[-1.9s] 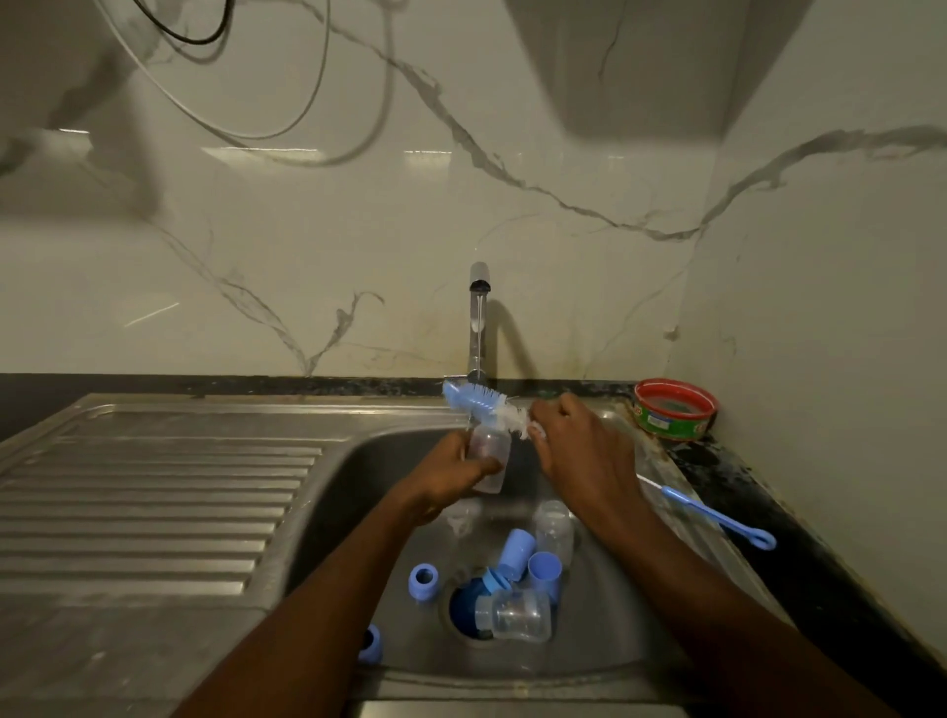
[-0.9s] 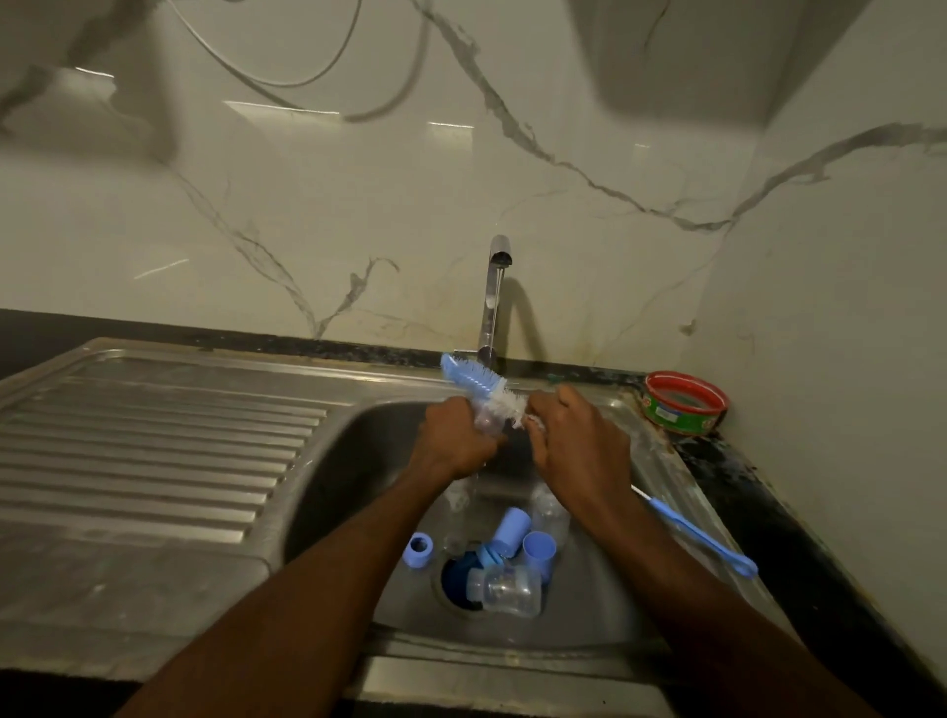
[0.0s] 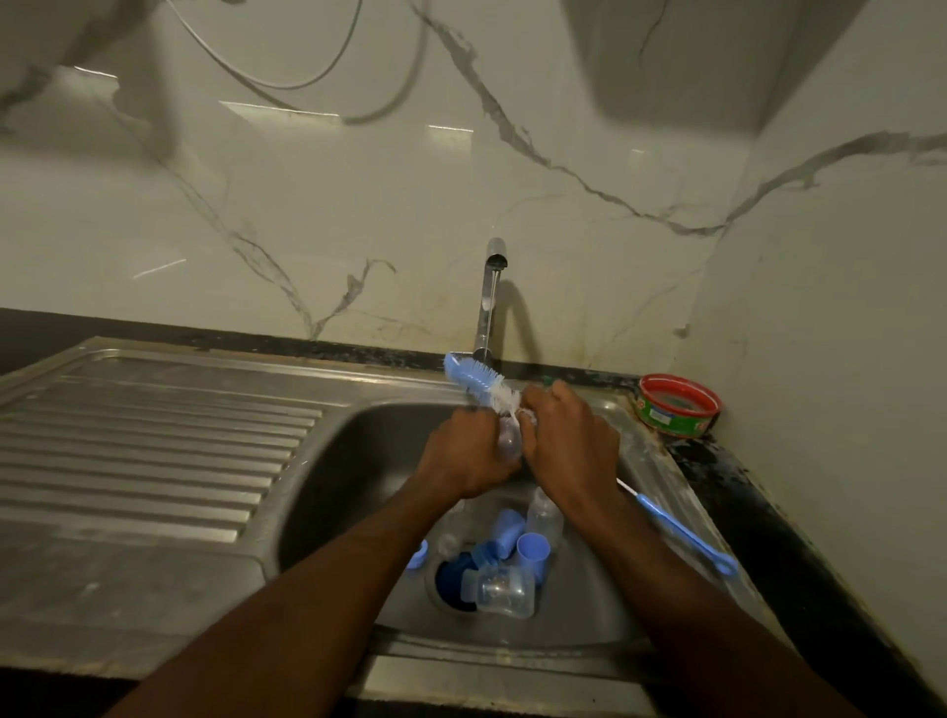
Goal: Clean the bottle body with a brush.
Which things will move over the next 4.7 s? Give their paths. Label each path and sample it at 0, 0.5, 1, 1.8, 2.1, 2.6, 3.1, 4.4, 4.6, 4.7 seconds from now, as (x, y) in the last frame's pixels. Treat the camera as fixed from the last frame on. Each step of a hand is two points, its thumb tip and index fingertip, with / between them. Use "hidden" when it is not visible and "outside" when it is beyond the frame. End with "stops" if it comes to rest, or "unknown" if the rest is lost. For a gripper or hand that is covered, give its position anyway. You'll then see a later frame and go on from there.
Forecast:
clear plastic baby bottle: (507, 437) (508, 437) (477, 415) (474, 426) (505, 431) (486, 424) (486, 396) (500, 412) (532, 434) (509, 418)
blue and white bottle brush: (497, 391) (496, 387) (497, 395) (506, 395) (501, 391) (508, 387) (527, 387) (523, 387) (526, 381) (541, 387)
left hand: (524, 447)/(507, 432) (530, 452)/(514, 433) (499, 420)/(479, 411) (503, 441)/(468, 411) (523, 442)/(517, 426) (508, 438)/(486, 402) (506, 413)/(492, 383) (512, 433)/(491, 384) (539, 456)/(532, 400) (518, 436)/(509, 387)
right hand: (521, 410)/(525, 396) (524, 402)/(528, 389) (530, 416)/(533, 397) (537, 420)/(541, 397) (527, 410)/(530, 391) (537, 412)/(545, 385) (558, 402)/(565, 394) (548, 400)/(560, 398) (551, 395)/(563, 396) (563, 399)/(574, 401)

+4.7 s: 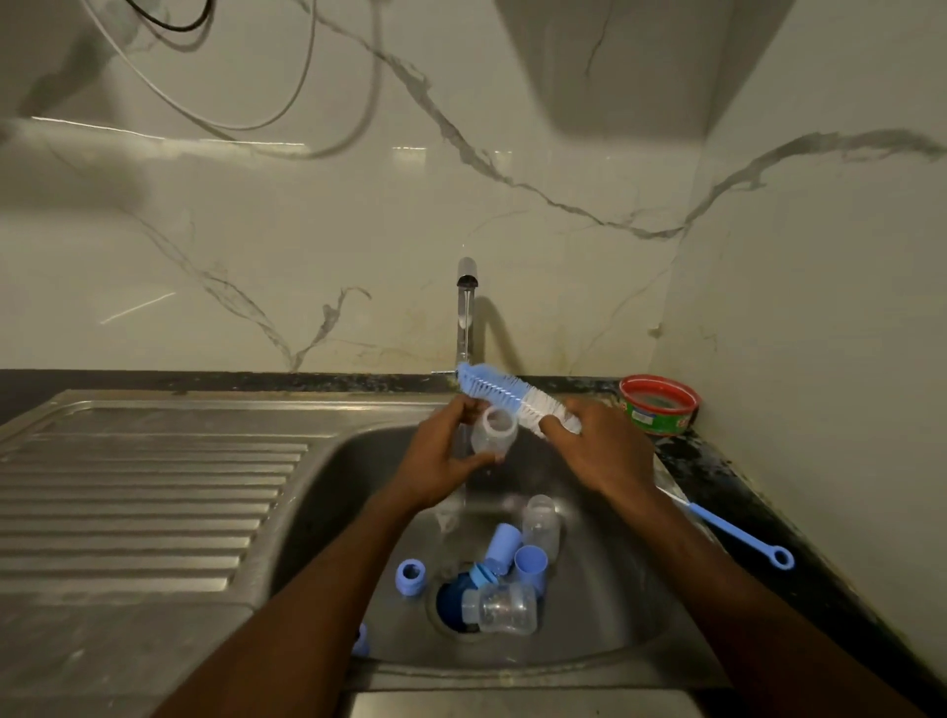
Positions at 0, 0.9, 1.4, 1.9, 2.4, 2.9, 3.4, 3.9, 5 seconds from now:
clear plastic baby bottle: (494, 434) (474, 427) (499, 454) (525, 459) (509, 442) (487, 444) (459, 418) (452, 436) (463, 419)
blue and white bottle brush: (522, 400) (521, 403) (500, 400) (505, 393) (517, 389) (528, 396) (525, 401) (546, 409) (522, 433)
left hand: (504, 451)/(491, 403) (488, 433)/(473, 407) (514, 468)/(499, 427) (537, 478)/(531, 420) (523, 449)/(508, 418) (504, 454)/(477, 402) (475, 424)/(437, 396) (442, 449)/(469, 410) (470, 445)/(464, 392)
right hand: (545, 410)/(556, 411) (546, 418)/(555, 406) (525, 412)/(535, 398) (529, 404)/(542, 402) (540, 407)/(552, 404) (554, 412)/(567, 404) (555, 412)/(569, 401) (573, 416)/(588, 400) (549, 437)/(558, 427)

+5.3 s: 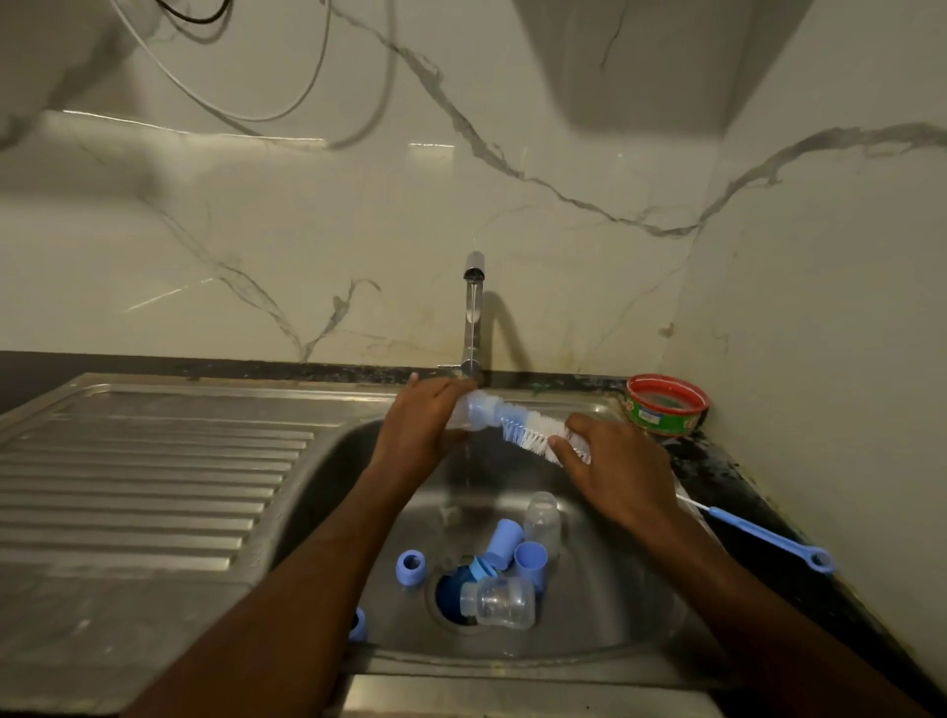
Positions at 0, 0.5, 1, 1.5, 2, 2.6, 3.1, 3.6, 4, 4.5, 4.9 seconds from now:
clear plastic baby bottle: (468, 412) (486, 414) (493, 439) (476, 414) (491, 421) (480, 427) (494, 442) (504, 449) (474, 428) (482, 441) (492, 456)
blue and white bottle brush: (528, 429) (535, 429) (532, 446) (529, 427) (540, 435) (537, 441) (538, 449) (541, 455) (528, 439) stops
left hand: (474, 434)/(471, 386) (488, 438)/(486, 387) (499, 460)/(506, 410) (476, 439)/(468, 388) (492, 452)/(488, 398) (489, 449)/(481, 400) (500, 463)/(505, 413) (508, 464)/(513, 417) (479, 445)/(481, 397) (495, 462)/(495, 414) (498, 488)/(500, 424)
right hand: (554, 431)/(565, 426) (557, 430)/(572, 434) (543, 436)/(560, 434) (552, 413)/(568, 424) (566, 420)/(576, 441) (567, 423)/(577, 436) (562, 424)/(572, 441) (557, 429)/(566, 441) (558, 420)/(563, 439) (520, 444)/(533, 423) (532, 432)/(546, 438)

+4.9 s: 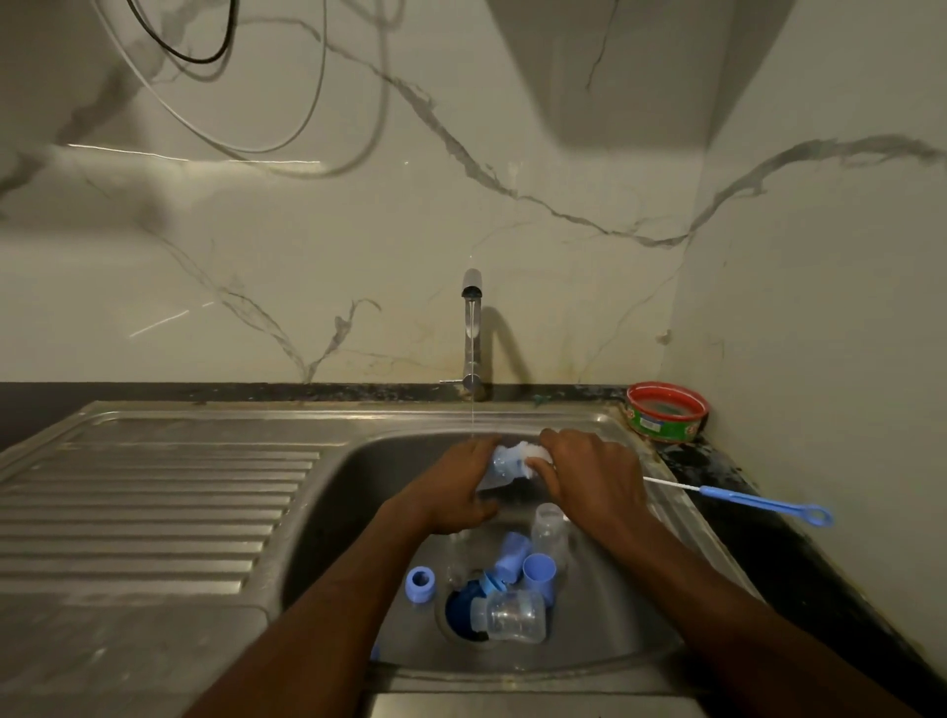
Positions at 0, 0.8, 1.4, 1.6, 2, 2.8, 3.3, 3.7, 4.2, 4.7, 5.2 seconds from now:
clear plastic baby bottle: (496, 469) (477, 476) (490, 483) (488, 475) (458, 543) (473, 479) (472, 544) (490, 494) (493, 466) (486, 464) (459, 474)
blue and white bottle brush: (528, 457) (509, 477) (520, 472) (527, 475) (487, 516) (502, 492) (495, 523) (516, 486) (528, 470) (517, 474) (546, 458)
left hand: (502, 502)/(502, 437) (493, 497)/(487, 424) (506, 520)/(504, 445) (494, 491)/(499, 440) (480, 574)/(481, 561) (473, 495)/(481, 460) (466, 580)/(478, 549) (496, 515)/(497, 477) (500, 485)/(495, 446) (490, 481)/(487, 448) (448, 487)/(448, 452)
right hand: (534, 444)/(548, 450) (508, 472)/(516, 461) (523, 465)/(535, 465) (527, 468)/(544, 463) (512, 513)/(522, 502) (495, 481)/(511, 497) (497, 530)/(523, 517) (511, 491)/(529, 482) (514, 468)/(530, 470) (512, 472)/(529, 493) (551, 449)/(576, 436)

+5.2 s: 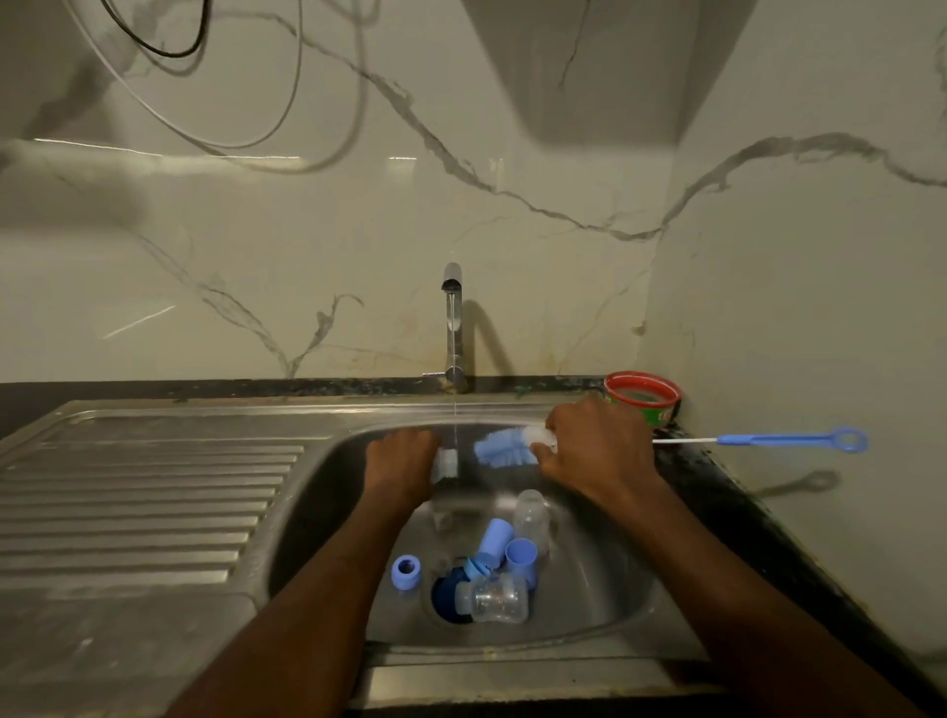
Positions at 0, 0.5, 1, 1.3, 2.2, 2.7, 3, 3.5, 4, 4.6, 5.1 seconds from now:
clear plastic baby bottle: (442, 463) (393, 504) (463, 437) (456, 434) (459, 435) (460, 443) (459, 457) (456, 444) (458, 452) (458, 449) (467, 455)
blue and white bottle brush: (525, 444) (523, 464) (514, 489) (514, 486) (504, 493) (505, 496) (508, 497) (516, 502) (519, 509) stops
left hand: (432, 476)/(432, 442) (422, 518)/(405, 499) (474, 454)/(447, 421) (469, 448)/(443, 421) (472, 441)/(450, 415) (471, 446)/(451, 417) (468, 453)/(453, 429) (463, 453)/(448, 427) (465, 457)/(448, 434) (465, 458)/(447, 440) (461, 475)/(471, 416)
right hand: (529, 435)/(554, 422) (542, 455)/(550, 447) (518, 477)/(540, 458) (518, 478)/(537, 457) (508, 488)/(528, 463) (511, 489)/(532, 463) (511, 492)/(534, 466) (521, 498)/(542, 472) (526, 502)/(545, 481) (527, 502)/(549, 487) (526, 503)/(547, 489)

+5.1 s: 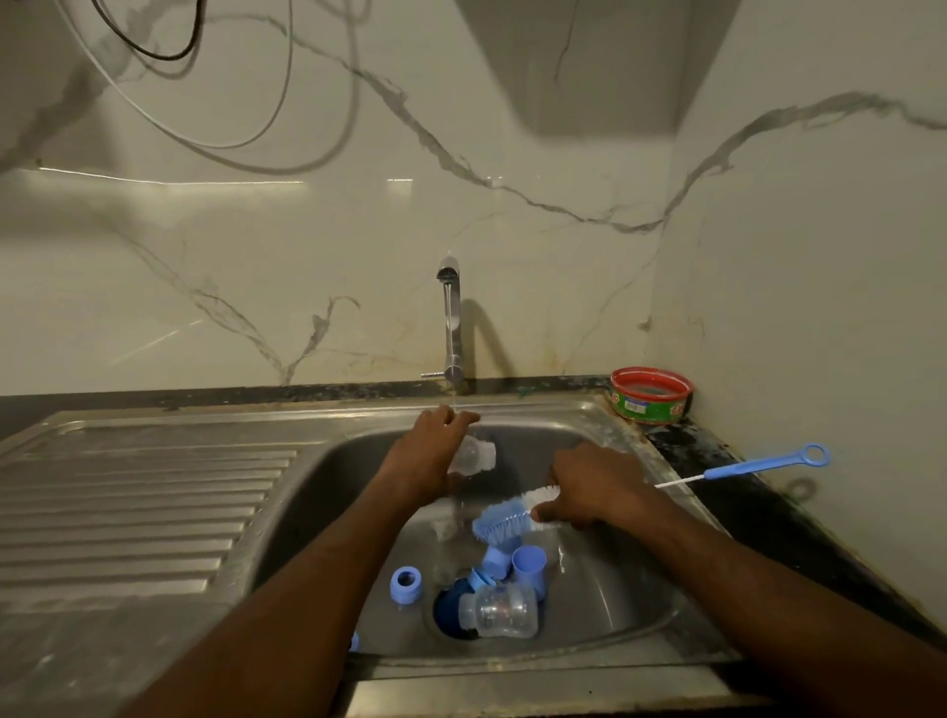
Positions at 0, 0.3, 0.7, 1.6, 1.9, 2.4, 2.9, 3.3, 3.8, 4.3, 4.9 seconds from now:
clear plastic baby bottle: (469, 456) (472, 458) (475, 441) (461, 467) (457, 429) (455, 463) (455, 440) (464, 460) (450, 436) (466, 448) (465, 457)
left hand: (463, 477)/(473, 415) (457, 457)/(488, 423) (468, 461)/(481, 408) (470, 460)/(457, 437) (465, 453)/(446, 428) (464, 455)/(446, 428) (466, 452)/(446, 428) (471, 463)/(457, 442) (465, 444)/(427, 413) (473, 463)/(447, 401) (470, 449)/(451, 457)
right hand: (533, 504)/(555, 489) (531, 507)/(556, 499) (530, 509)/(555, 501) (530, 511)/(553, 501) (529, 513)/(549, 496) (529, 514)/(557, 505) (530, 516)/(555, 506) (529, 515)/(560, 510) (529, 517)/(556, 511) stops

